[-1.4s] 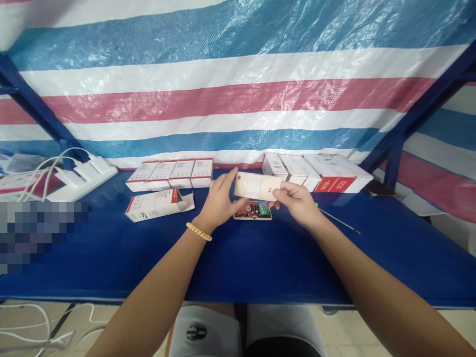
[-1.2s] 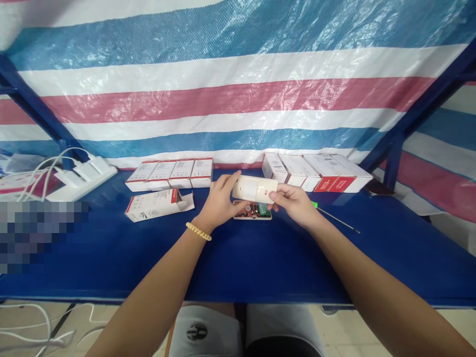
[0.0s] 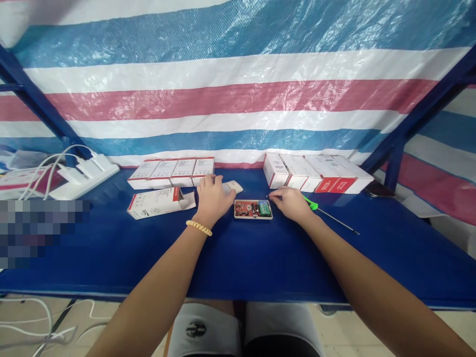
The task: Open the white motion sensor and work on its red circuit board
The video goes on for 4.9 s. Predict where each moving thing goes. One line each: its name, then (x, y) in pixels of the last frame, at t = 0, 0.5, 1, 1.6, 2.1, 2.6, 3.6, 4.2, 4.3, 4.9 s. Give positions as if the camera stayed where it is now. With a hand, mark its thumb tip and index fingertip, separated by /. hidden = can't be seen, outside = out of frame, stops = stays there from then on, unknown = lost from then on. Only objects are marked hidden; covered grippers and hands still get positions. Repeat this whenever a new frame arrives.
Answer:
green and black screwdriver: (317, 207) (317, 207) (317, 207) (317, 207) (317, 207) (303, 201) (285, 182) (282, 182) (282, 182) (278, 182)
left hand: (231, 190)/(222, 178) (262, 204)/(263, 197) (248, 198)/(251, 194) (251, 198)/(254, 191) (258, 197)/(259, 198) (249, 196)/(250, 197) (246, 188)/(247, 188) (243, 188)/(245, 187) (244, 188)/(245, 187) (245, 186)/(241, 187)
right hand: (271, 195)/(268, 198) (260, 199)/(260, 205) (276, 194)/(273, 199) (266, 188)/(265, 192) (267, 188)/(264, 193) (289, 200)/(297, 203) (304, 173)/(310, 173) (298, 173)/(303, 174) stops

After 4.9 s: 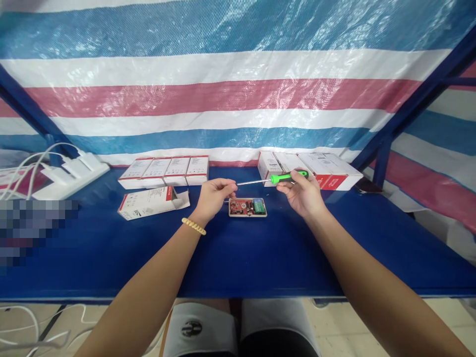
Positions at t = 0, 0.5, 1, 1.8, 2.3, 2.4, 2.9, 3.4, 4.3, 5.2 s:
sensor base with red circuit board: (248, 207) (248, 207) (253, 214) (271, 240) (270, 237) (271, 238) (272, 238) (272, 238) (253, 201) (253, 203)
green and black screwdriver: (271, 179) (274, 183) (293, 181) (288, 191) (288, 192) (288, 193) (285, 195) (281, 200) (256, 173) (251, 180)
left hand: (239, 185)/(236, 185) (247, 196)/(244, 194) (244, 224)/(248, 203) (258, 246)/(269, 214) (258, 246)/(268, 213) (258, 246)/(267, 213) (259, 247)/(267, 214) (262, 249)/(264, 229) (253, 212)/(248, 199) (252, 213)/(249, 201)
right hand: (289, 169)/(295, 170) (291, 171)/(295, 168) (312, 157)/(319, 158) (304, 165)/(313, 147) (307, 169)/(317, 143) (304, 172)/(316, 145) (300, 174)/(310, 146) (290, 184)/(305, 150) (255, 153)/(266, 135) (255, 165)/(254, 143)

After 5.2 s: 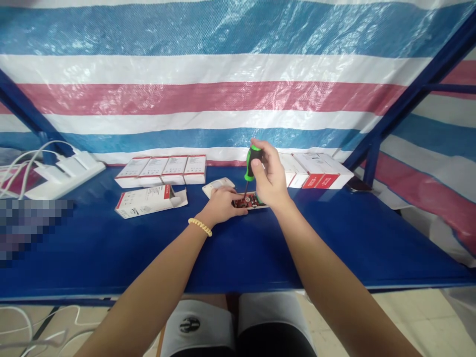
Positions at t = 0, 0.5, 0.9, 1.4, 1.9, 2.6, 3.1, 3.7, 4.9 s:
sensor base with red circuit board: (250, 201) (250, 201) (251, 202) (254, 206) (260, 214) stops
green and black screwdriver: (248, 178) (250, 175) (253, 177) (258, 178) (261, 181) (256, 183) stops
left hand: (249, 211)/(246, 200) (249, 211)/(246, 200) (249, 212)/(248, 198) (251, 217)/(251, 202) (255, 224)/(256, 209) stops

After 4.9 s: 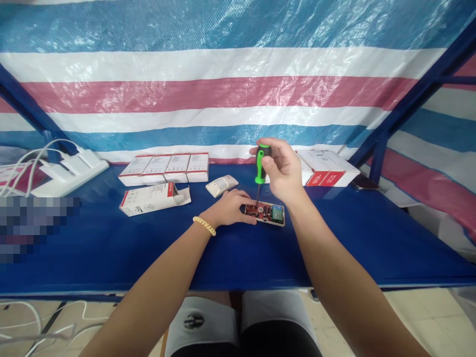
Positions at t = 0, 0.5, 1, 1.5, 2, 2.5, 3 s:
sensor base with red circuit board: (263, 211) (263, 212) (266, 219) (255, 204) (259, 210) (261, 211) (256, 204)
left hand: (258, 223)/(259, 207) (258, 223)/(259, 207) (257, 228)/(261, 211) (253, 215)/(248, 202) (256, 221)/(254, 205) (257, 222)/(254, 206) (255, 216)/(248, 200)
right hand: (261, 158)/(256, 142) (267, 154)/(256, 141) (259, 158)/(263, 136) (265, 154)/(268, 134) (266, 154)/(264, 135) (254, 158)/(256, 138) (254, 164)/(274, 129)

